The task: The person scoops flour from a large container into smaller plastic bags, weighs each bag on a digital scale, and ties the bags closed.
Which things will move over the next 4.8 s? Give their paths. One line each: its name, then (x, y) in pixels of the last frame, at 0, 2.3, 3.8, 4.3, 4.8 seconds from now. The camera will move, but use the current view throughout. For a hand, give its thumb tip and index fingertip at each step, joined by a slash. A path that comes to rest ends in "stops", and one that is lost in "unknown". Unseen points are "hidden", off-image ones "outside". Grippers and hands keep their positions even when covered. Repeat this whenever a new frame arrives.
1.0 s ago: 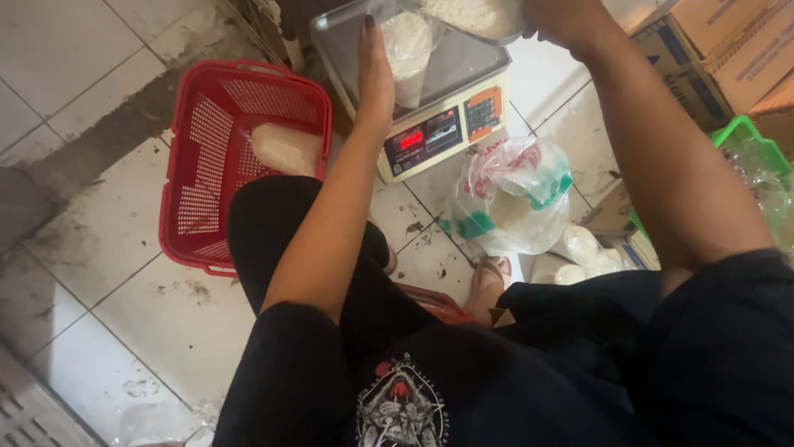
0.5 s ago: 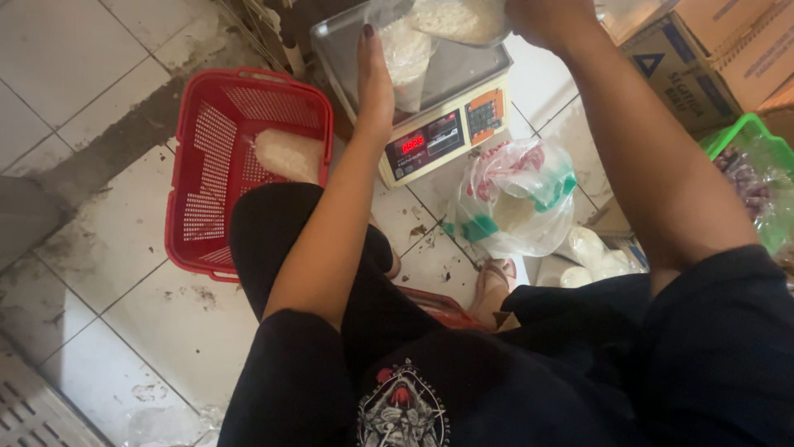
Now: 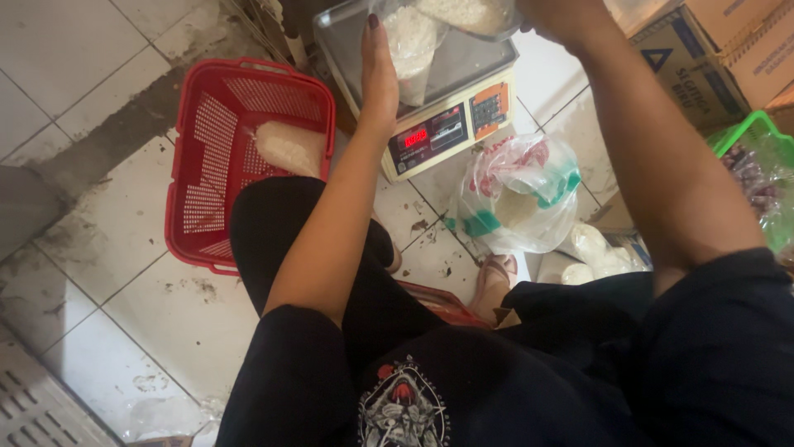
metal flour scoop: (470, 15) hidden (545, 222) (528, 213) (513, 221)
left hand: (372, 24)/(371, 13) (388, 32)/(362, 16) (509, 200)/(511, 177) (454, 117)/(441, 112) (383, 18)/(357, 13)

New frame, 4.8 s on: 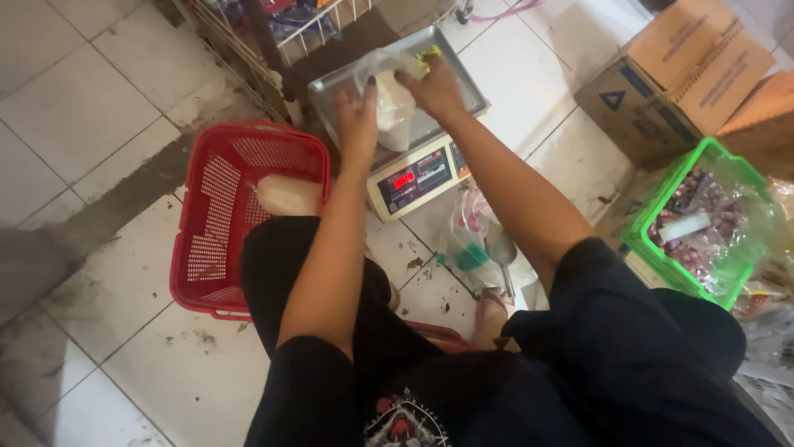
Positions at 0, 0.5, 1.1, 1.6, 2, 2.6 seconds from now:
small clear plastic bag of flour: (392, 106) (424, 109) (571, 343) (634, 320) (662, 338) (620, 327)
left hand: (369, 88)/(347, 86) (407, 80)/(412, 85) (631, 291)/(624, 306) (674, 321)/(644, 337) (701, 339)/(656, 345) (698, 356)/(684, 334)
right hand: (409, 73)/(421, 62) (450, 84)/(450, 87) (638, 323)/(655, 319) (665, 339)/(692, 346) (714, 367)/(745, 370) (574, 318)/(585, 298)

